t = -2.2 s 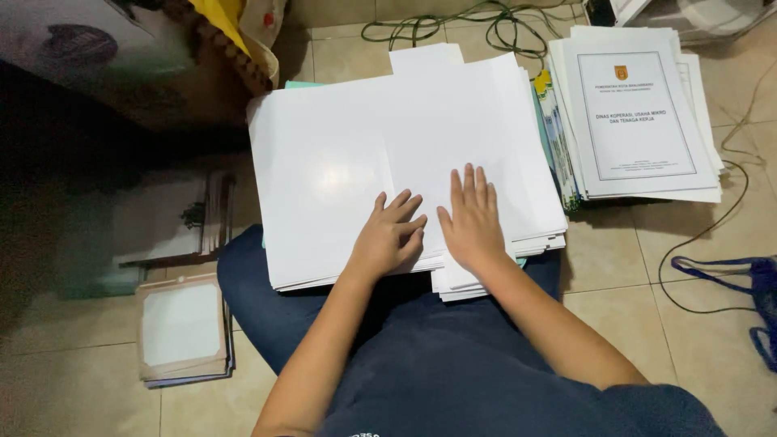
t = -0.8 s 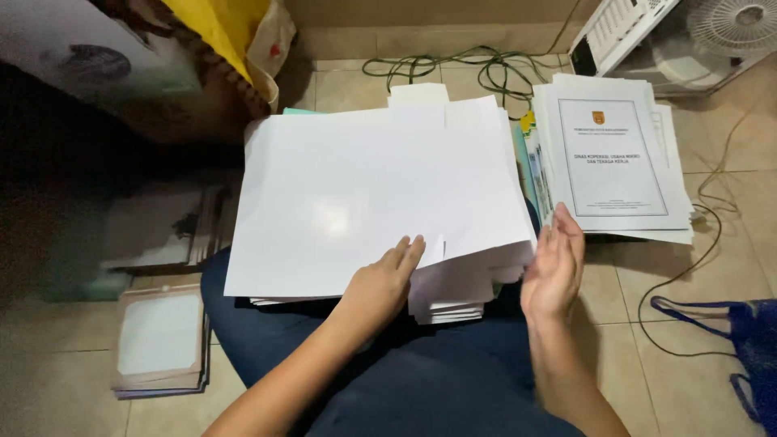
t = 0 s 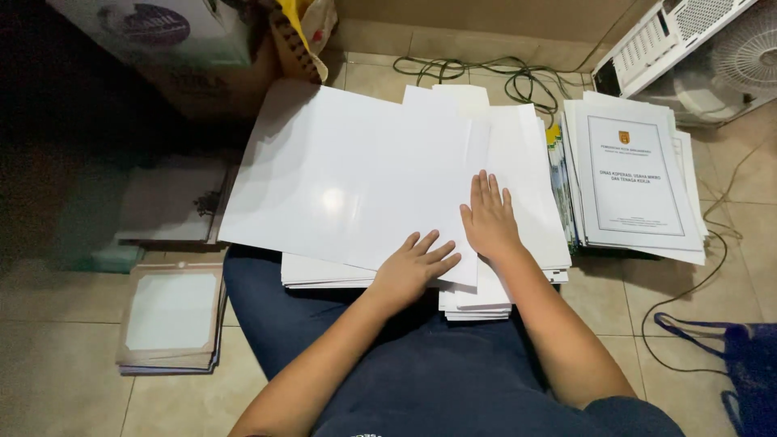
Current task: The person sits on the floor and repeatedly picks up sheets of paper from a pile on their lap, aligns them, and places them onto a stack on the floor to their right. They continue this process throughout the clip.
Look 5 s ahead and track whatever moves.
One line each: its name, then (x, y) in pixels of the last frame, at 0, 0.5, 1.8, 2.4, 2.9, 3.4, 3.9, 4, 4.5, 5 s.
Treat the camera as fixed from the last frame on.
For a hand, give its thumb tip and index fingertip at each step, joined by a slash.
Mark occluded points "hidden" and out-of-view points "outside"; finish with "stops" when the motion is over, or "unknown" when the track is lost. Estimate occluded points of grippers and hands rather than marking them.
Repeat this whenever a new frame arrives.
white printed paper folder: (362, 182) (356, 180) (360, 175) (359, 182) (359, 169) (467, 211) (424, 200) (433, 198) (423, 206) (424, 203)
left hand: (431, 272)/(457, 252) (428, 275)/(450, 254) (435, 281)/(458, 245) (432, 285)/(455, 251) (428, 265)/(450, 236) (368, 220)/(363, 208) (354, 180)/(323, 154) (357, 181)/(326, 154) (384, 193)/(360, 159) (378, 186)/(354, 155)
right hand: (463, 207)/(478, 177) (454, 166)/(473, 137) (457, 164)/(475, 139) (455, 198)/(474, 171) (486, 159)/(483, 143) (579, 198)/(571, 202) (435, 209)/(446, 185) (383, 213)/(390, 185) (464, 160)/(484, 134) (466, 157)/(486, 131)

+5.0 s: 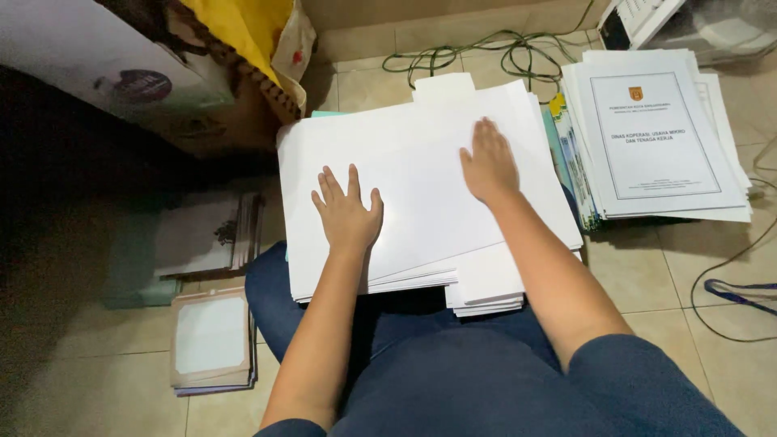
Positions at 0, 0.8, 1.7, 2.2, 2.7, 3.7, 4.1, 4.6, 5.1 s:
white printed paper folder: (425, 204) (419, 204) (422, 204) (409, 211) (422, 207) stops
left hand: (376, 194)/(349, 167) (360, 203)/(335, 178) (356, 189)/(338, 164) (342, 190)/(322, 166) (381, 186)/(375, 159) (351, 197)/(331, 174) (356, 202)/(340, 174) (341, 185)/(323, 162) (386, 194)/(376, 168)
right hand: (462, 152)/(479, 122) (471, 155)/(487, 126) (466, 157)/(481, 128) (459, 157)/(471, 128) (436, 178)/(445, 147) (462, 162)/(475, 133) (481, 175)/(490, 145) (468, 154)/(482, 125) (417, 173)/(420, 143)

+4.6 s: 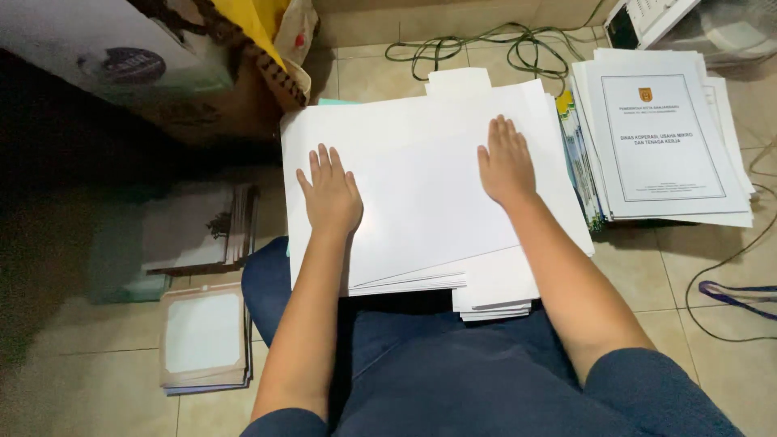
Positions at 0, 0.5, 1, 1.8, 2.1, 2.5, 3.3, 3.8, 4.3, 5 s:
white printed paper folder: (431, 209) (431, 205) (430, 203) (429, 205) (432, 205) (433, 204) (490, 194) (542, 134) (700, 140) (684, 144)
white printed paper folder: (407, 123) (407, 123) (407, 123) (407, 123) (407, 123) (407, 123) (407, 123) (407, 123) (407, 123) (447, 167)
left hand: (348, 175)/(330, 150) (395, 187)/(384, 159) (363, 183)/(339, 157) (360, 183)/(338, 158) (358, 182)/(339, 158) (358, 183)/(338, 158) (420, 262)/(442, 218) (477, 212)/(479, 204) (468, 267)/(468, 222) (465, 277)/(459, 215)
right hand: (480, 148)/(496, 119) (427, 166)/(431, 135) (421, 195)/(428, 159) (430, 222)/(437, 185) (393, 156)/(398, 124) (508, 212)/(529, 185) (624, 158)/(578, 155) (588, 222)/(576, 213) (700, 200)/(683, 201) (508, 286)/(507, 254)

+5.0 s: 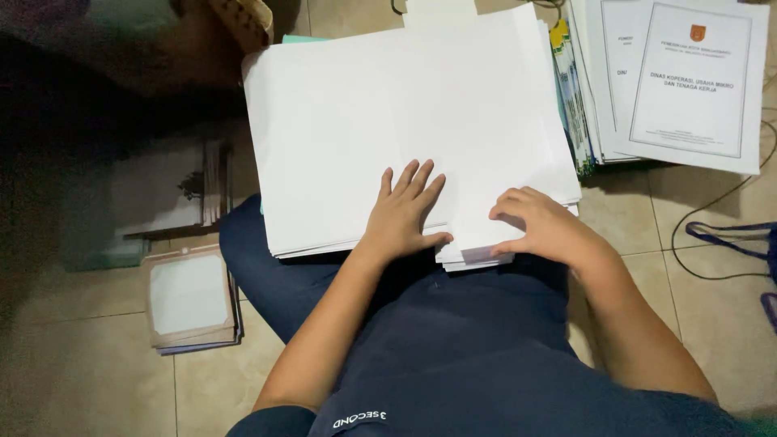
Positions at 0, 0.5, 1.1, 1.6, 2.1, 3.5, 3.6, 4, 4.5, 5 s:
white printed paper folder: (407, 136) (413, 144) (429, 139) (416, 153) (417, 153) (429, 156) (429, 158) (425, 153) (420, 152) (417, 151)
left hand: (448, 242)/(441, 176) (456, 239)/(443, 174) (454, 216)/(443, 179) (465, 235)/(442, 179) (464, 228)/(443, 181) (448, 210)/(445, 182) (448, 208)/(445, 182) (455, 224)/(437, 167) (449, 221)/(447, 180) (444, 214)/(437, 174)
right hand: (493, 251)/(492, 217) (502, 236)/(499, 220) (497, 210)/(500, 211) (501, 226)/(506, 223) (507, 213)/(510, 210) (520, 205)/(515, 188) (521, 213)/(520, 205) (462, 212)/(475, 191) (455, 187)/(467, 145) (471, 174)/(492, 136)

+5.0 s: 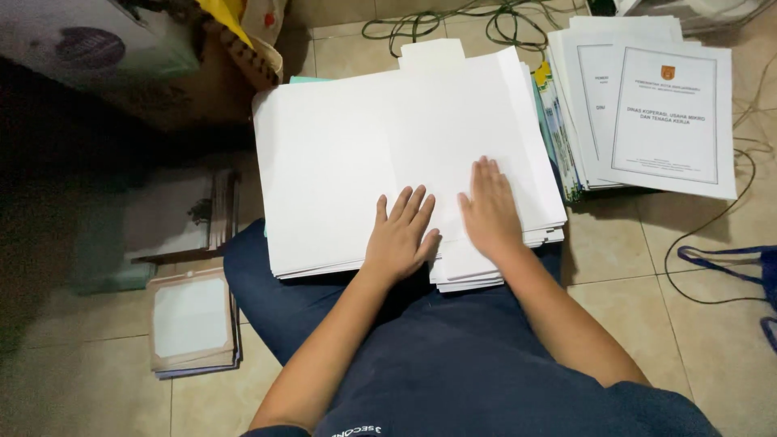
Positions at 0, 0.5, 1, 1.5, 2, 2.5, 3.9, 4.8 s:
white printed paper folder: (404, 164) (399, 174) (400, 172) (399, 170) (403, 167) (341, 182) stops
left hand: (436, 233)/(430, 196) (460, 244)/(444, 203) (451, 234)/(458, 200) (445, 231)/(447, 205) (471, 249)/(474, 201) (440, 260)/(438, 204) (443, 261)/(459, 218) (445, 261)/(455, 218)
right hand: (460, 196)/(478, 162) (509, 196)/(513, 163) (558, 206)/(563, 196) (539, 189)/(558, 180) (540, 180)/(544, 166) (476, 213)/(468, 190) (444, 158)/(450, 124) (452, 191)/(454, 157)

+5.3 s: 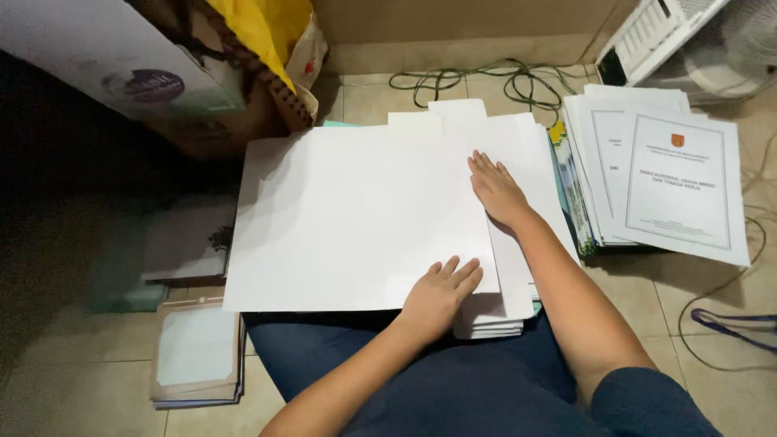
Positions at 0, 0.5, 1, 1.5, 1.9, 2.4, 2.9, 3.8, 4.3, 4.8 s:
white printed paper folder: (362, 216) (517, 249) (435, 227) (429, 232) (432, 232) (436, 233) (431, 233) (437, 227) (427, 233) (431, 237)
left hand: (459, 294)/(476, 268) (422, 283)/(437, 264) (355, 197)/(341, 178) (391, 212)/(367, 184) (427, 211)/(422, 180) (371, 220)/(349, 193) (384, 209)/(374, 181) (389, 197)/(370, 170) (355, 187)/(337, 162) (397, 257)/(390, 223)
right hand: (474, 180)/(471, 158) (564, 207)/(561, 196) (477, 225)/(495, 195) (443, 189)/(460, 159) (426, 201)/(435, 168) (508, 216)/(516, 185) (443, 188)/(445, 159) (478, 188)/(498, 161) (495, 174)/(511, 147) (465, 259)/(464, 220)

